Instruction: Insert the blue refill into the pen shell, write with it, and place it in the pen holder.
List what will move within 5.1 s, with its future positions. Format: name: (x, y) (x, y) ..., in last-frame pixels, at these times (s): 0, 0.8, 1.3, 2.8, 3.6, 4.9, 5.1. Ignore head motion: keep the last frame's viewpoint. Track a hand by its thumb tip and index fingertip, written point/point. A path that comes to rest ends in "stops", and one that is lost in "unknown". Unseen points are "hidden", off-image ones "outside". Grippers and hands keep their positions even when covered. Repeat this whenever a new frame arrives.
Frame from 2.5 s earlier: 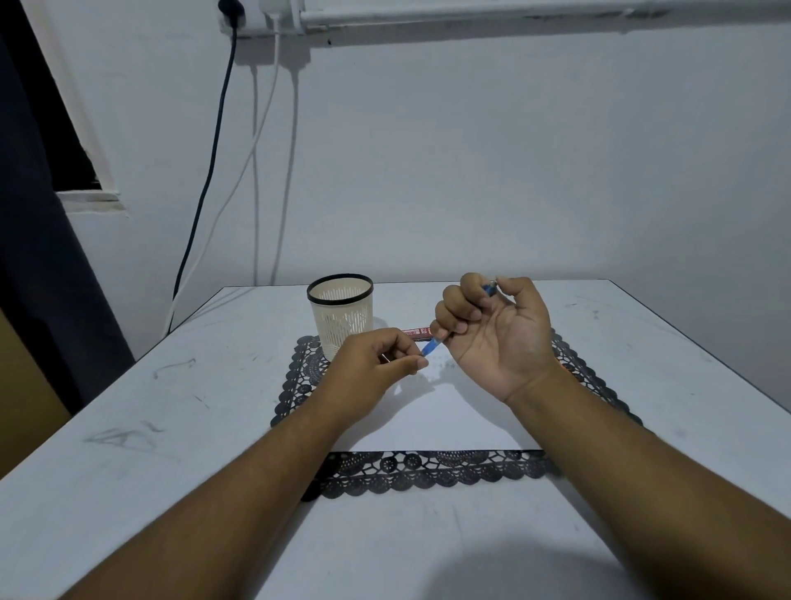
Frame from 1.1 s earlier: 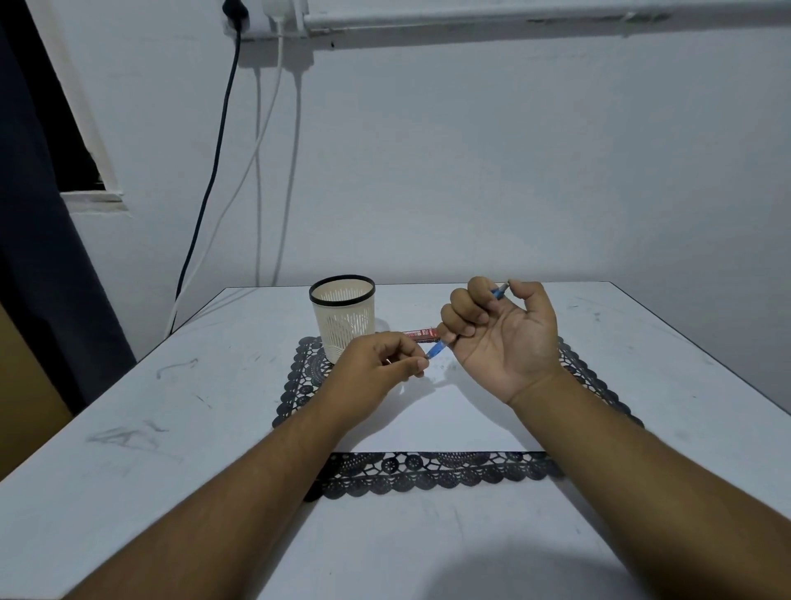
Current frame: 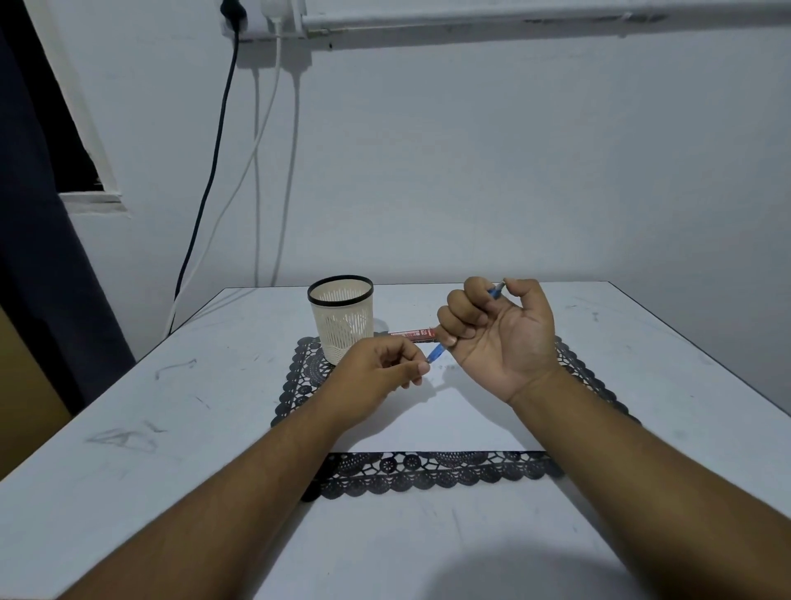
blue mechanical pen: (466, 323) (465, 322) (467, 319) (467, 322) (471, 323) (519, 300) (520, 317)
left hand: (425, 366)/(423, 372) (427, 370)/(425, 374) (427, 365)/(424, 370) (427, 366)/(425, 372) (425, 365)/(425, 368) (382, 368)/(388, 378) (376, 368)/(390, 376)
right hand: (496, 282)/(493, 311) (491, 279)/(491, 308) (497, 278)/(494, 307) (497, 283)/(494, 310) (510, 280)/(502, 308) (501, 286)/(489, 299) (488, 316)/(480, 319)

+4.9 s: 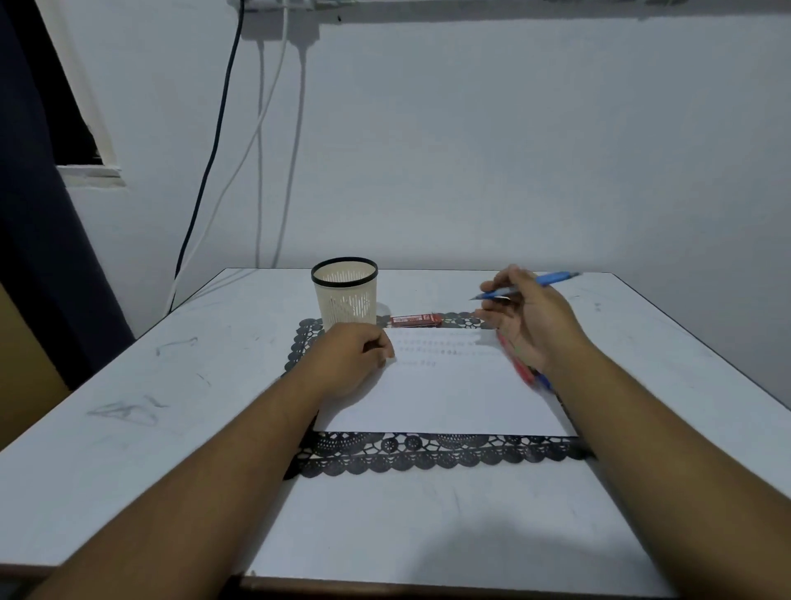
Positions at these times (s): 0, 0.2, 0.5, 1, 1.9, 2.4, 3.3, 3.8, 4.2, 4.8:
blue mechanical pen: (525, 286) (525, 304) (500, 320) (477, 326) (477, 325) (486, 324) stops
right hand: (507, 271)/(495, 285) (493, 302)/(484, 304) (460, 347)/(461, 340) (449, 359)/(453, 352) (450, 358)/(455, 352) (457, 356)/(464, 352) (457, 355)/(465, 351) (462, 355)/(469, 349) stops

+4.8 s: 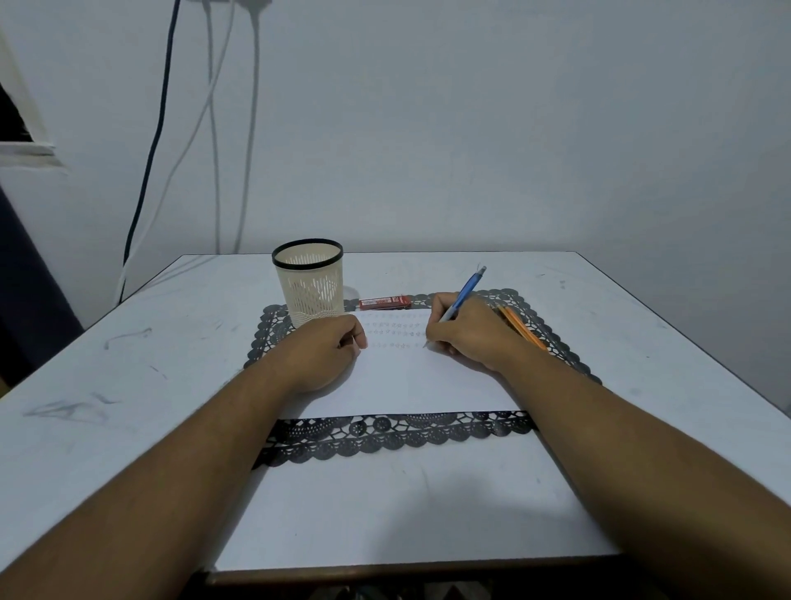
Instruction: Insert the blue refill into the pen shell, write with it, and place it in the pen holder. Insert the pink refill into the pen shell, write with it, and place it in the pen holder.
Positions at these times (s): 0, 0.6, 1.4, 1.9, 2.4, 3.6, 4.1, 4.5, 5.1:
blue mechanical pen: (456, 304) (463, 303) (464, 302) (530, 274) (520, 269) hidden (327, 256) stops
left hand: (352, 343)/(362, 346) (352, 342)/(362, 346) (353, 342)/(363, 345) (354, 326)/(364, 327) (314, 285)/(240, 255) (327, 304)/(263, 263) (312, 277)/(282, 247) (372, 338)/(353, 354) (369, 341)/(351, 358)
right hand: (434, 337)/(440, 330) (437, 336)/(445, 330) (437, 335)/(448, 327) (496, 278)/(490, 277) (528, 259)/(512, 268) (315, 227)/(310, 202) (405, 301)/(394, 302) (398, 341)/(406, 346) (486, 332)/(497, 330)

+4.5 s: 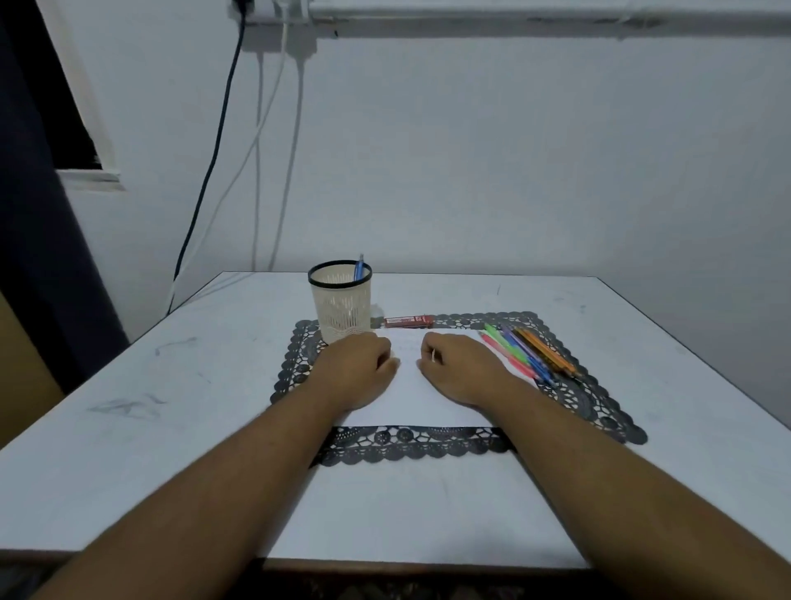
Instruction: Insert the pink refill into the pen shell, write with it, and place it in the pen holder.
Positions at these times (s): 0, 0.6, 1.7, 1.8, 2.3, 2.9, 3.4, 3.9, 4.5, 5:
pink mechanical pen: (508, 355) (508, 360) (414, 370) (414, 369) (411, 370) (415, 371) (415, 372) (416, 371) stops
left hand: (396, 354)/(378, 368) (394, 356)/(376, 372) (396, 362)/(401, 363) (396, 362)/(401, 362) (396, 364)/(400, 364) (399, 366)/(402, 366) (401, 367)/(403, 368) (401, 367)/(404, 368) (408, 365)/(412, 361) (412, 370)/(410, 356)
right hand: (420, 357)/(428, 363) (504, 352)/(515, 350) (450, 372)/(449, 369) (448, 372)/(448, 370) (448, 360)/(448, 363) (466, 375)/(463, 374) (468, 369)/(472, 372) (442, 354)/(440, 361) (432, 316)/(419, 307) (436, 318)/(430, 322)

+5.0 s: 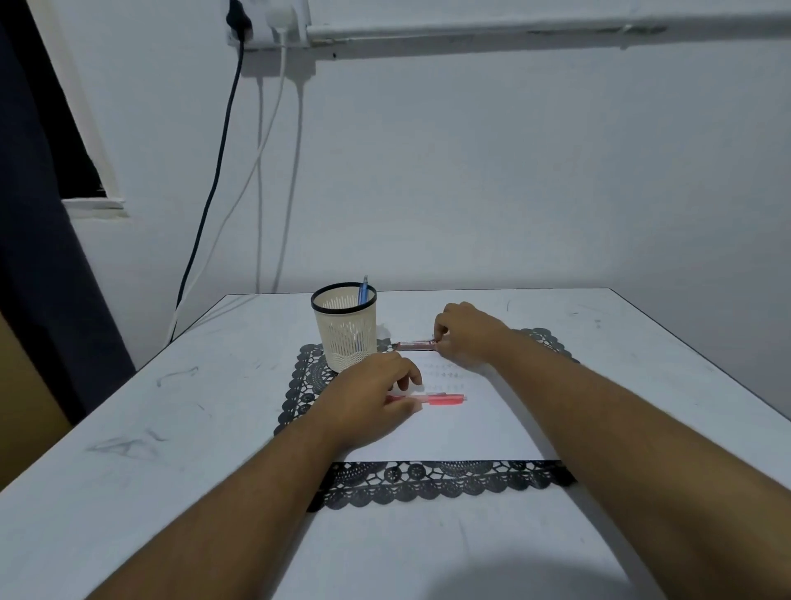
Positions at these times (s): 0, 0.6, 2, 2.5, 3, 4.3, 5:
red refill case: (418, 345) (426, 343) (420, 345) (405, 334) (408, 331) (419, 348) (416, 333)
left hand: (422, 399)/(420, 383) (423, 397)/(421, 379) (413, 356)/(416, 340) (413, 341)/(404, 318) (412, 337)/(405, 321) (421, 366)/(418, 348) (416, 356)/(418, 311)
right hand: (446, 339)/(439, 343) (449, 342)/(451, 343) (447, 329)/(435, 328) (428, 348)/(426, 353) (429, 347)/(428, 352) (440, 330)/(437, 327) (508, 293)/(509, 297)

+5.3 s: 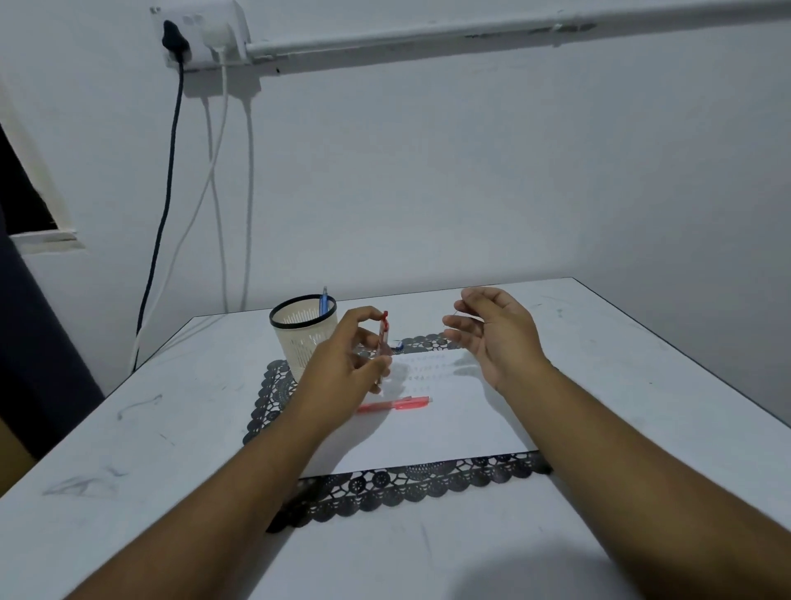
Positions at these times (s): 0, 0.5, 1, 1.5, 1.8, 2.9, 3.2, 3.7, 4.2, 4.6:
pink mechanical pen: (391, 405) (391, 405) (391, 405) (397, 405) (395, 407) (388, 364) (388, 364) (389, 362) (389, 357) (383, 352)
red refill case: (383, 338) (399, 313) (403, 350) (383, 354) stops
left hand: (383, 358)/(383, 318) (396, 323)/(407, 297) (376, 341)/(389, 332) (389, 396)/(388, 393) (383, 404)/(382, 406) (378, 373)/(378, 378) (378, 371)/(378, 376) (379, 369)/(379, 373) (377, 367)/(379, 370) (371, 363)/(374, 366)
right hand: (462, 294)/(463, 298) (475, 287)/(474, 288) (469, 295)/(469, 298) (453, 311)/(454, 314) (443, 323)/(442, 323) (440, 296)/(440, 301) (436, 301)/(436, 305) (433, 299)/(435, 303) (423, 314)/(427, 315) (418, 324)/(410, 336)

